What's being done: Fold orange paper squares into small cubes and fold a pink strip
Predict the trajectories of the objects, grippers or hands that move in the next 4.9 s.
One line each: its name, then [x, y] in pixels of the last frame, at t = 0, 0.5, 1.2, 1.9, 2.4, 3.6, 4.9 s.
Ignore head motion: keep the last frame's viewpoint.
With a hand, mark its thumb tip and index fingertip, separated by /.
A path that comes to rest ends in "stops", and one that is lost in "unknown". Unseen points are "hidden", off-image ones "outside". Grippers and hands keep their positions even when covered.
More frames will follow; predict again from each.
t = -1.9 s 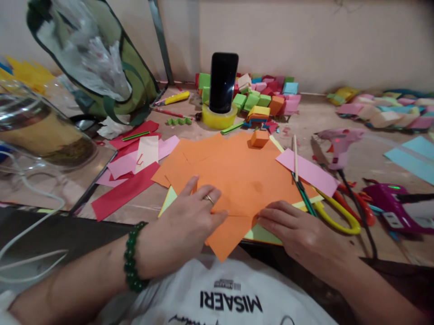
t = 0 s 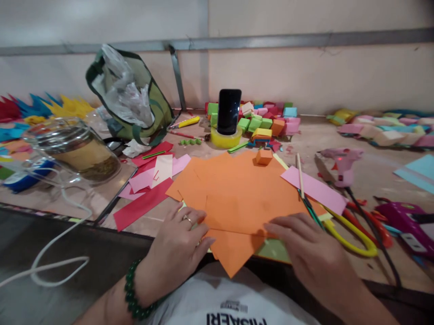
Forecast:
orange paper square: [236, 214] [239, 215] [230, 210] [235, 206] [234, 218] [249, 228] [244, 200]
left hand: [213, 233]/[213, 233] [216, 215]/[209, 195] [224, 253]/[239, 254] [199, 218]/[211, 217] [214, 220]/[229, 209] [223, 252]/[234, 247] [219, 207]/[237, 191]
right hand: [285, 234]/[265, 230] [300, 241]/[279, 243] [268, 221]/[257, 220] [270, 224]/[257, 217] [258, 225]/[243, 218] [282, 233]/[266, 226] [272, 209]/[269, 190]

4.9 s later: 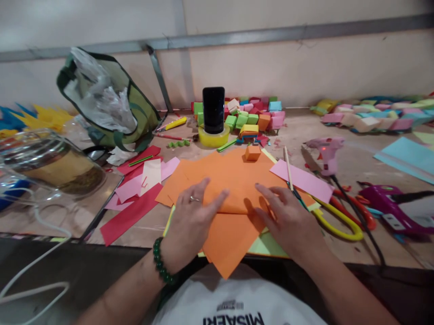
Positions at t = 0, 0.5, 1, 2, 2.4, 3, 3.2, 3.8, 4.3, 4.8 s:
orange paper square: [234, 199] [233, 200] [237, 199] [226, 216] [222, 210] [218, 210] [219, 211] [212, 227] [215, 237] [216, 239]
left hand: [210, 209]/[227, 190] [209, 221]/[217, 213] [210, 205]/[210, 181] [205, 236]/[208, 239] [197, 220]/[189, 234] [195, 214]/[190, 224] [196, 215]/[190, 224] [213, 208]/[208, 215] [216, 214]/[209, 229] [216, 217]/[211, 230]
right hand: [262, 204]/[258, 186] [280, 216]/[260, 216] [286, 220]/[271, 211] [254, 220]/[248, 218] [247, 203]/[246, 201] [227, 204]/[237, 195] [227, 206]/[237, 197] [231, 222]/[241, 220] [231, 217]/[242, 227] [230, 217]/[241, 226]

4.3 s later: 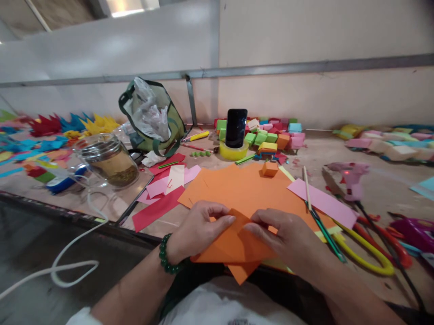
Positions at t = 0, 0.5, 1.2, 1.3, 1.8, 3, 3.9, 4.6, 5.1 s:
orange paper square: [232, 239] [232, 242] [242, 217] [246, 218] [241, 218] [248, 220] [241, 219] [243, 218] [244, 222]
left hand: [235, 218]/[228, 231] [235, 221]/[229, 232] [231, 203]/[239, 193] [234, 222]/[242, 222] [226, 239]/[237, 235] [216, 239]/[231, 235] [183, 241]/[205, 230] [193, 227]/[205, 224] [224, 244]/[229, 237]
right hand: [248, 224]/[258, 236] [247, 224]/[257, 236] [255, 211]/[262, 221] [255, 212]/[261, 220] [257, 212]/[262, 218] [299, 253]/[281, 252] [296, 245]/[278, 241] [313, 248]/[300, 253] [283, 249]/[267, 247]

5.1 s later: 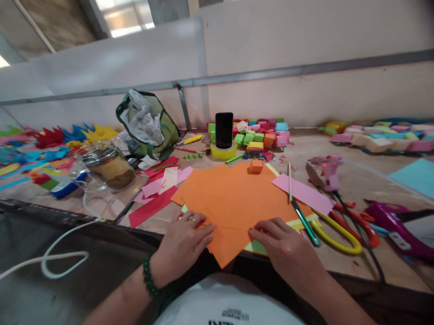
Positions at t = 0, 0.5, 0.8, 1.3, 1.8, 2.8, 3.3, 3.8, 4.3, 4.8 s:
orange paper square: [229, 214] [225, 213] [226, 211] [225, 210] [224, 213] [231, 220] [219, 219] [228, 216] [233, 213] [231, 205]
left hand: [210, 234]/[216, 229] [185, 230]/[191, 224] [184, 230]/[189, 224] [201, 227]/[204, 226] [205, 210]/[207, 201] [213, 226]/[212, 213] [205, 214]/[203, 222] [194, 213]/[207, 189] [216, 227]/[215, 221] [212, 205]/[215, 185]
right hand: [263, 235]/[250, 235] [281, 239]/[264, 237] [285, 236]/[270, 234] [264, 235]/[248, 229] [264, 234]/[254, 220] [248, 214]/[248, 205] [253, 219]/[238, 216] [262, 237]/[255, 241] [256, 219]/[255, 195] [253, 214]/[240, 208]

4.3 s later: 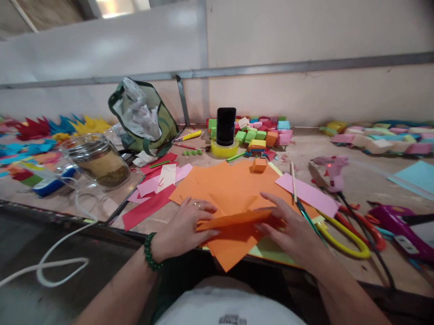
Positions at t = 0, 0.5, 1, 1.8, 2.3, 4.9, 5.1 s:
orange paper square: [237, 214] [234, 205] [232, 207] [235, 228] [236, 226] [232, 213] [228, 209]
left hand: [219, 229]/[218, 222] [214, 206]/[218, 184] [200, 218]/[208, 213] [216, 239]/[231, 230] [191, 228]/[217, 227] [210, 233]/[231, 221] [212, 231]/[234, 225]
right hand: [261, 221]/[260, 195] [258, 216]/[244, 210] [278, 228]/[259, 227] [266, 230]/[253, 233] [273, 238]/[246, 223] unknown

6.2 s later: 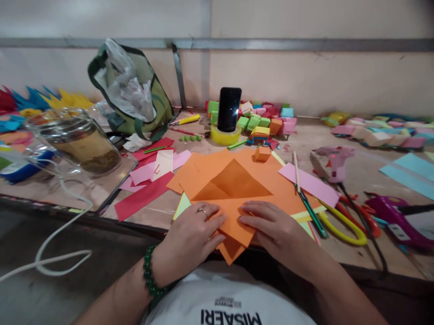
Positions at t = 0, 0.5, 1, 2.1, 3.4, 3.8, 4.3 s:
left hand: [222, 232]/[228, 220] [222, 226]/[228, 221] [219, 238]/[221, 226] [220, 232]/[225, 228] [228, 229]/[223, 232] [225, 220]/[225, 222] [221, 227]/[227, 218]
right hand: [257, 224]/[241, 222] [259, 225]/[242, 224] [244, 208]/[249, 214] [242, 205]/[250, 211] [270, 213]/[267, 200] [248, 221]/[238, 221] [240, 224]/[237, 230]

